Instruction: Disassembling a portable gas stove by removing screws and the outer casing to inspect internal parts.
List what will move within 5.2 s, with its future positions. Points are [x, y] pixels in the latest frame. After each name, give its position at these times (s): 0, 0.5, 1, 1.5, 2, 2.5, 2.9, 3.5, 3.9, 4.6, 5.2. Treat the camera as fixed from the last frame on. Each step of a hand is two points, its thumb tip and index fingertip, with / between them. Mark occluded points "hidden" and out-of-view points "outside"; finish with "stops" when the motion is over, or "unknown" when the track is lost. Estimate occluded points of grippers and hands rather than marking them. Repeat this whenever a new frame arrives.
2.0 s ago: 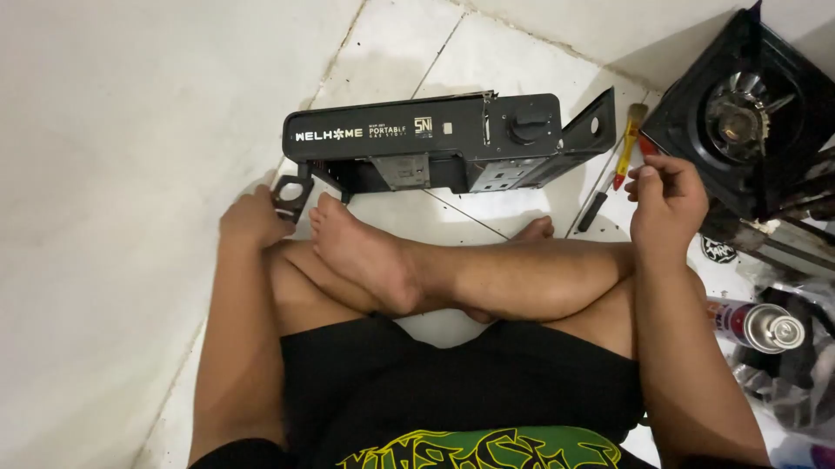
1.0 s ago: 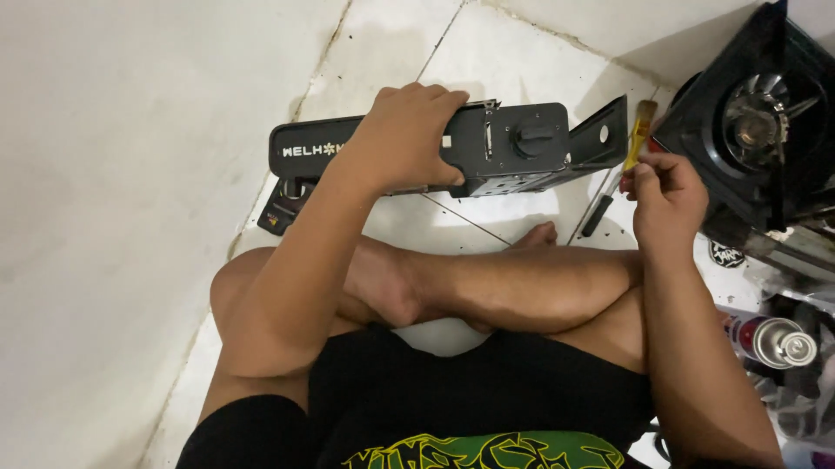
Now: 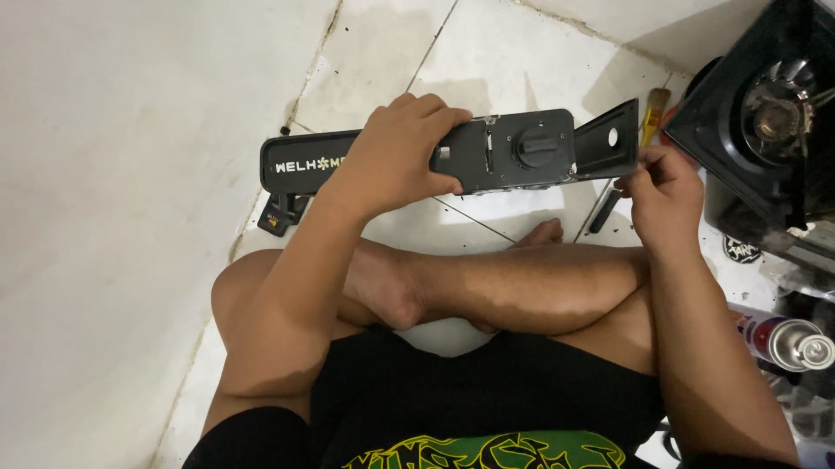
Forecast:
black portable gas stove body: [438, 156] [441, 166] [441, 161] [440, 161] [439, 163] [441, 161] [437, 160] [435, 166] [437, 170] stops
left hand: [451, 191]/[467, 120] [449, 200]/[463, 131] [449, 197]/[465, 127] [449, 198]/[463, 128] [452, 199]/[467, 129] [454, 196]/[469, 127] [451, 196]/[464, 126] [453, 199]/[465, 132] [454, 204]/[467, 138] stops
right hand: [632, 166]/[630, 161] [635, 166]/[632, 161] [631, 167]/[627, 163] [634, 172]/[624, 163] [654, 172]/[648, 157] [672, 237]/[673, 225] [657, 220]/[656, 219] [631, 262]/[617, 253] [543, 147]/[542, 133] [504, 137]/[496, 129] [512, 142]/[500, 134]

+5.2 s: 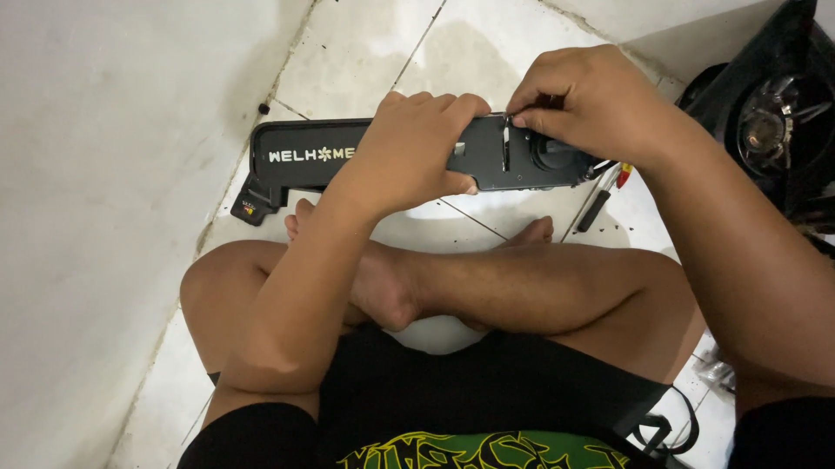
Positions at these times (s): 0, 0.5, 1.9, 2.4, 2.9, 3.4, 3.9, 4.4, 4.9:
black-handled screwdriver: [596, 205] [596, 205] [596, 205] [596, 205] [596, 205] [594, 214] [624, 196] [713, 147] [592, 89]
left hand: [464, 186]/[480, 119] [465, 186]/[475, 123] [469, 188]/[478, 118] [469, 188]/[480, 116] [466, 191]/[494, 112] [467, 196]/[491, 108] [461, 194]/[506, 115] [457, 195]/[505, 113] [459, 191]/[487, 115]
right hand: [529, 126]/[518, 116] [528, 118]/[516, 114] [532, 123]/[515, 113] [540, 119]/[521, 109] [681, 174]/[664, 157] [599, 230]/[593, 215] [637, 245]/[617, 191] [714, 168]/[736, 124] [584, 93]/[598, 71]

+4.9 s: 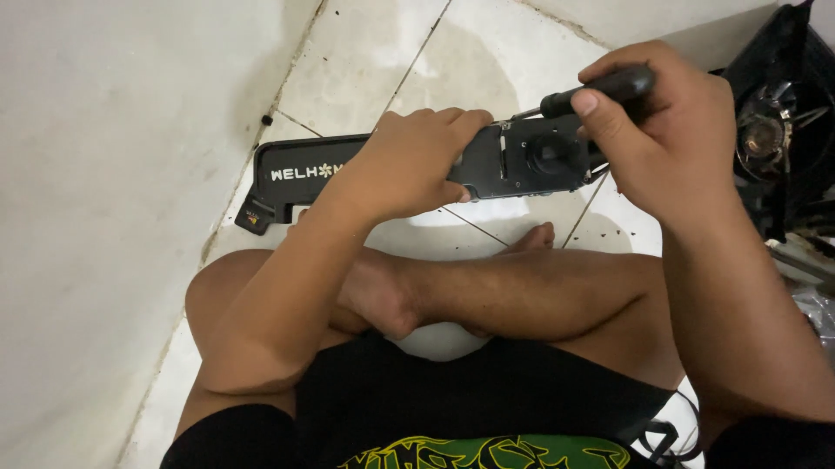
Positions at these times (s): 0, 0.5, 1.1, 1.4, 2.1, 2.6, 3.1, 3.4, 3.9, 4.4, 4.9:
black-handled screwdriver: [587, 95] [569, 95] [574, 96] [574, 93] [557, 111] [561, 88] [559, 88] [552, 87] [546, 92] [548, 93] [539, 98]
right hand: [579, 99]/[592, 77] [557, 101]/[569, 79] [562, 99]/[577, 75] [559, 96]/[577, 75] [546, 104]/[564, 60] [559, 76]/[583, 44] [560, 77]/[585, 41] [571, 87]/[557, 30] [554, 87]/[551, 27] [552, 87]/[556, 49] [554, 102]/[536, 66]

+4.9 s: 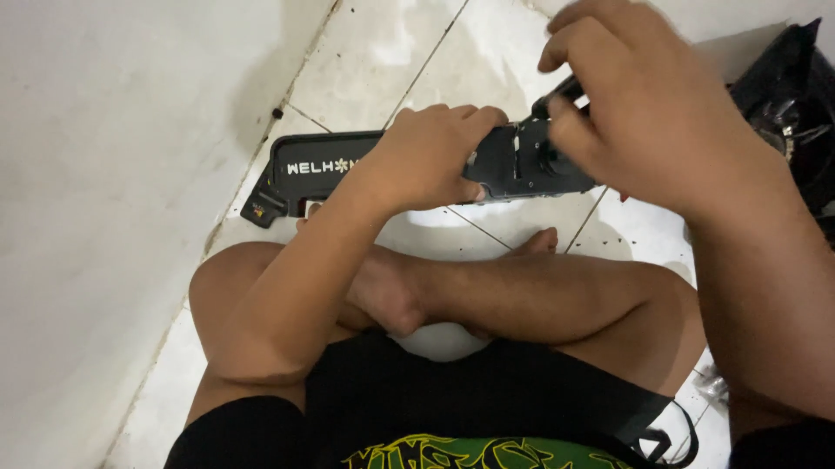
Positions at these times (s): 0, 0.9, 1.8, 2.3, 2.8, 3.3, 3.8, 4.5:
black portable gas stove body: [450, 164] [453, 164] [442, 161] [443, 146] [444, 121] [463, 204] [454, 249] [436, 291]
black-handled screwdriver: [561, 94] [564, 90] [483, 106] [514, 40] hidden hidden hidden hidden
left hand: [470, 193]/[494, 128] [475, 191]/[498, 124] [230, 185]/[205, 148] [226, 179]/[219, 153] [222, 176]/[155, 71] [167, 43]/outside [201, 113]/outside [279, 176]/[236, 73]
right hand: [574, 99]/[559, 62] [572, 113]/[562, 38] [385, 204]/[363, 109] [398, 145]/[388, 71] unknown

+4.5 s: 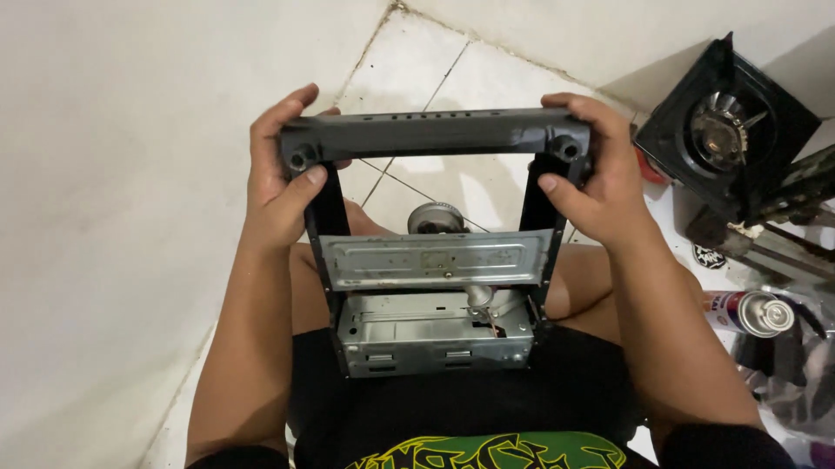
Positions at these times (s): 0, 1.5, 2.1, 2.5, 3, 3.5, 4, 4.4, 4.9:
black portable gas stove body: [437, 248] [440, 195] [442, 164] [439, 190] [449, 184] [474, 179] [468, 181] [460, 192] [477, 188]
left hand: [323, 170]/[299, 105] [266, 172]/[162, 117] [200, 94]/[161, 74] [276, 151]/[192, 64] [332, 150]/[283, 55] [368, 140]/[348, 56] [356, 133]/[336, 64] [334, 139]/[299, 70] [323, 147]/[306, 70]
right hand: [539, 179]/[573, 105] [640, 174]/[734, 86] [714, 96]/[752, 94] [721, 153]/[723, 86] [590, 120]/[646, 44] [619, 111]/[661, 49] [617, 126]/[657, 54] [587, 131]/[647, 68] [599, 141]/[656, 62]

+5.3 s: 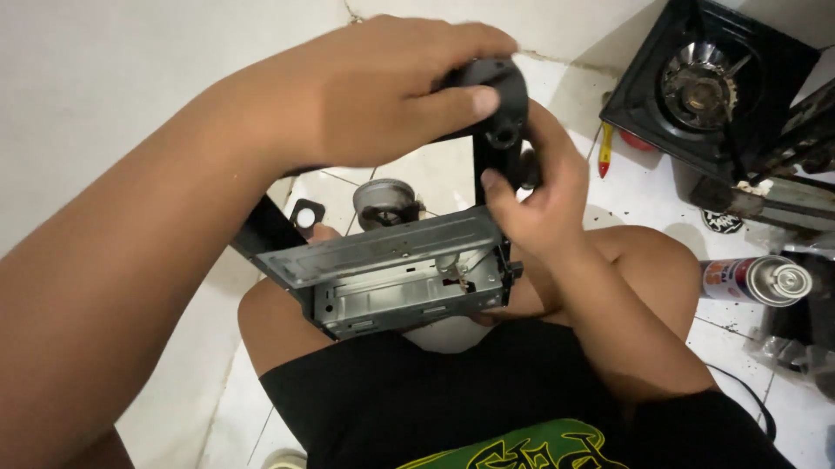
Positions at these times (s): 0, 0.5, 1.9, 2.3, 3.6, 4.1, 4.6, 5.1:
black portable gas stove body: [385, 228] [410, 224] [409, 234] [392, 285] hidden hidden [378, 232] [392, 226]
black-handled screwdriver: [528, 167] hidden [583, 149] [587, 224] [537, 244] [534, 220] stops
left hand: [471, 97]/[497, 55] [508, 94]/[530, 64] [451, 132]/[461, 105] [314, 343]/[324, 269] unknown
right hand: [492, 178]/[517, 111] [500, 174]/[515, 116] [588, 134]/[598, 95] [615, 207]/[621, 197] [561, 238]/[556, 224] [549, 224]/[541, 200] [547, 229]/[542, 211] [541, 231]/[537, 209]

